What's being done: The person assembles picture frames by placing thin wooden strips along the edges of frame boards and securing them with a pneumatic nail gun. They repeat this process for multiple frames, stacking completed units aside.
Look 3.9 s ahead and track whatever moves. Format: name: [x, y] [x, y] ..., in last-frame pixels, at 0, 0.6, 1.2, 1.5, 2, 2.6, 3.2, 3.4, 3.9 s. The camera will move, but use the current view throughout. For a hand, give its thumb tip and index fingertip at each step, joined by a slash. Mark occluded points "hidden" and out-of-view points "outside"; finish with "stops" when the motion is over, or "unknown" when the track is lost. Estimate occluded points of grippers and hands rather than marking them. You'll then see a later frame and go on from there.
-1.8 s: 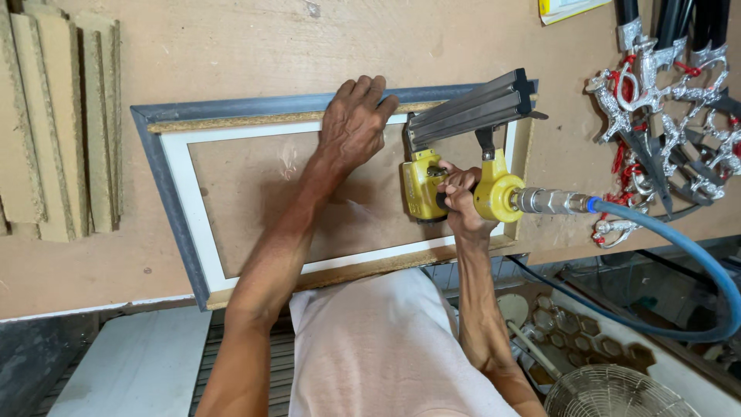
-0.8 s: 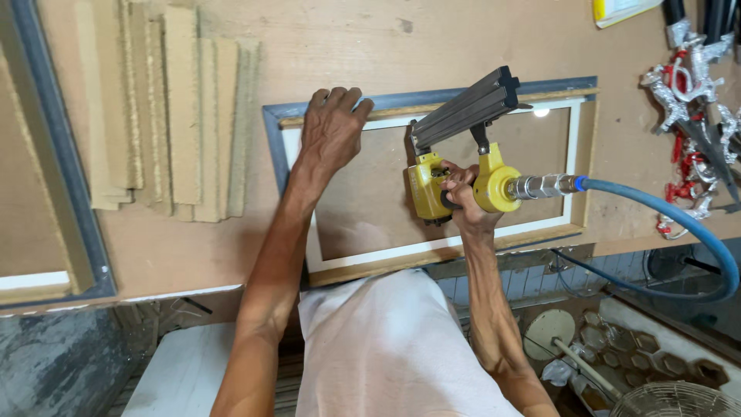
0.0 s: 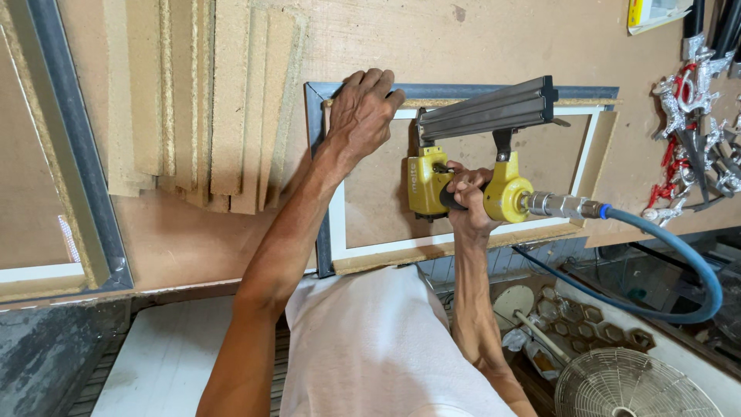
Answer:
yellow pneumatic nail gun: [468, 164] [526, 151] [498, 120] [498, 124] [501, 126] [496, 117] [394, 87] [395, 84] [398, 96]
short wooden strip: hidden hidden [163, 53] [209, 80] [304, 156] [316, 153] stops
left hand: [379, 107]/[393, 99] [291, 94]/[281, 76] [179, 77]/[163, 61] [201, 129]/[196, 112] [310, 176]/[305, 164] [316, 174]/[309, 161] stops
right hand: [466, 187]/[476, 181] [529, 165]/[544, 155] [497, 133]/[504, 125] [496, 136]/[503, 129] [499, 142]/[508, 135] [505, 136]/[510, 128] [413, 103]/[420, 101] [417, 101]/[420, 97] [419, 118]/[427, 112]

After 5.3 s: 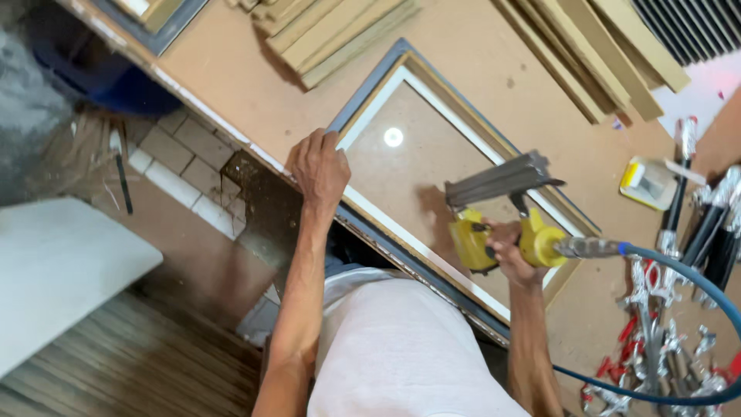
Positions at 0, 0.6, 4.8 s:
yellow pneumatic nail gun: [505, 220] [571, 364] [578, 367]
grey picture frame with white border: [440, 191] [414, 194] hidden
short wooden strip: [357, 111] [332, 96] hidden
left hand: [336, 150]/[333, 136] [310, 137]/[299, 125] unknown
right hand: [499, 247]/[506, 245] [562, 365]/[572, 370] [564, 358]/[563, 361]

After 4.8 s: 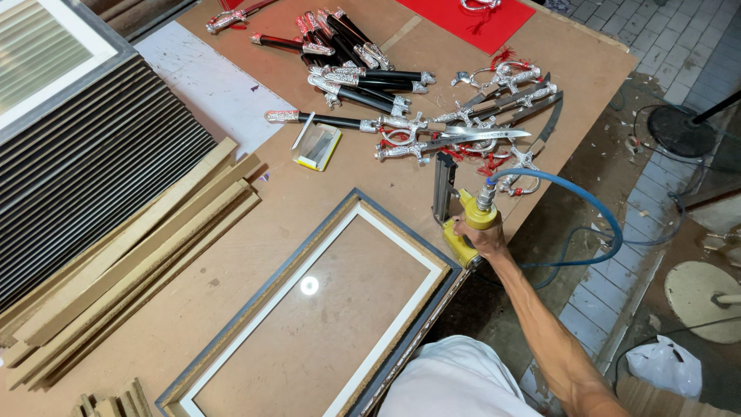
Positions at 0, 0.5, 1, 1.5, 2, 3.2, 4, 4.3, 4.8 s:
yellow pneumatic nail gun: [465, 215] [465, 212] [463, 213] [475, 207] [457, 197] hidden hidden hidden hidden
grey picture frame with white border: hidden hidden hidden [318, 333] [306, 365] outside outside outside outside
right hand: [458, 227]/[461, 227] [459, 225]/[461, 226] [459, 222]/[464, 218] [477, 210]/[482, 208] [466, 203]/[463, 203] outside outside outside outside

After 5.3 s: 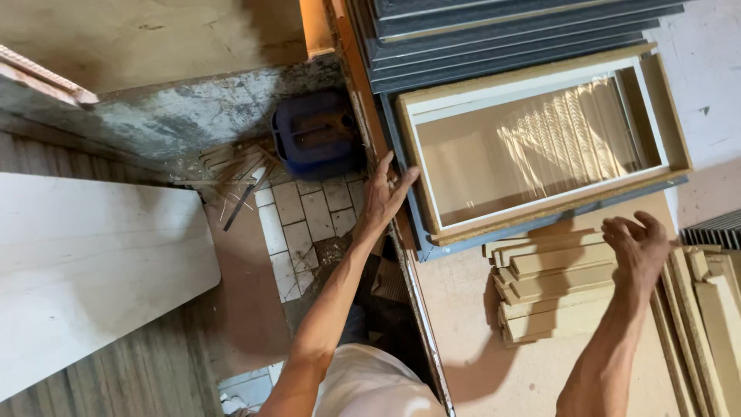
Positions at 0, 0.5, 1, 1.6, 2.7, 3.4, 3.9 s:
left hand: [414, 172]/[393, 152] [376, 73]/[376, 74] [373, 45]/[340, 22] [377, 53]/[375, 2] outside outside outside
right hand: [612, 221]/[632, 214] [613, 339]/[621, 326] [590, 348]/[596, 334] [518, 335]/[526, 318] [439, 343]/[449, 323] [428, 337]/[435, 317] [431, 340]/[435, 323]

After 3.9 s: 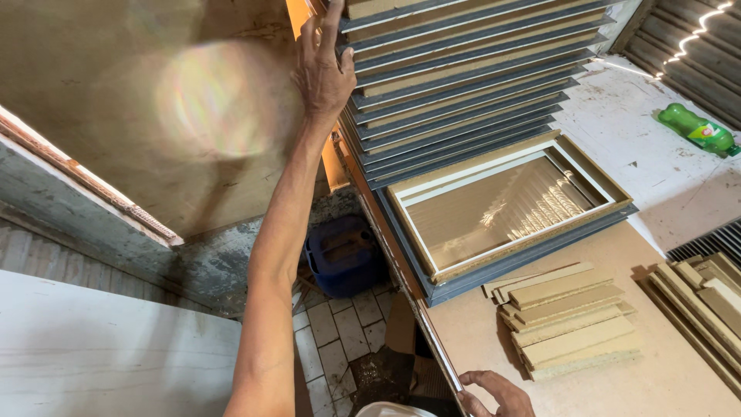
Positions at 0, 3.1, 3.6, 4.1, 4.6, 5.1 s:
left hand: [351, 52]/[332, 4] [575, 174]/[591, 119] [517, 377]/[531, 344] [513, 366]/[531, 340] [579, 397]/[571, 350] [630, 354]/[629, 344]
right hand: [461, 394]/[462, 377] outside outside unknown

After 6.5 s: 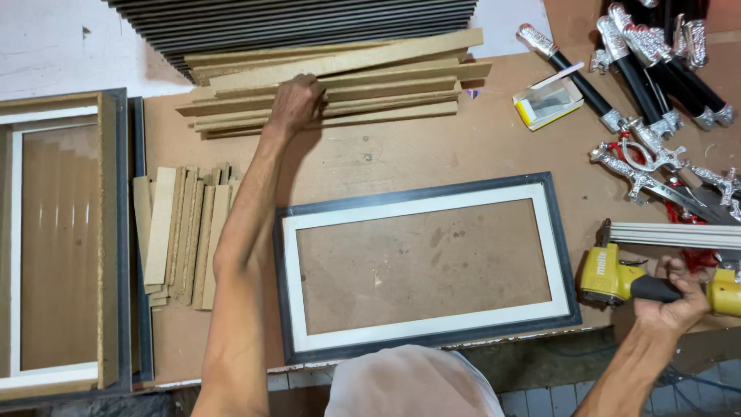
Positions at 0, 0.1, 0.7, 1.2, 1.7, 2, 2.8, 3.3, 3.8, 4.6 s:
yellow pneumatic nail gun: [654, 269] [653, 262] [636, 254] [628, 251] [607, 241] [556, 226] [531, 232] [484, 231] [471, 241] [388, 243]
long wooden strip: [324, 95] [335, 102] [413, 191] [414, 203] [411, 206] [406, 208] [402, 213] [405, 209] stops
left hand: [334, 90]/[330, 84] [345, 99]/[343, 91] [409, 193]/[412, 184] [413, 208]/[422, 198] [414, 208]/[421, 200] [415, 208]/[422, 200] [410, 209]/[422, 203] [413, 212]/[426, 201] [409, 210]/[419, 201] [346, 214]/[357, 210]
right hand: [683, 274]/[690, 270] [668, 271]/[676, 262] [627, 251]/[639, 253] [620, 256]/[634, 255] [605, 254]/[618, 253] [557, 238]/[565, 236] [529, 255]/[538, 252] [488, 251]/[495, 250] [471, 261]/[478, 255] [405, 256]/[409, 251]

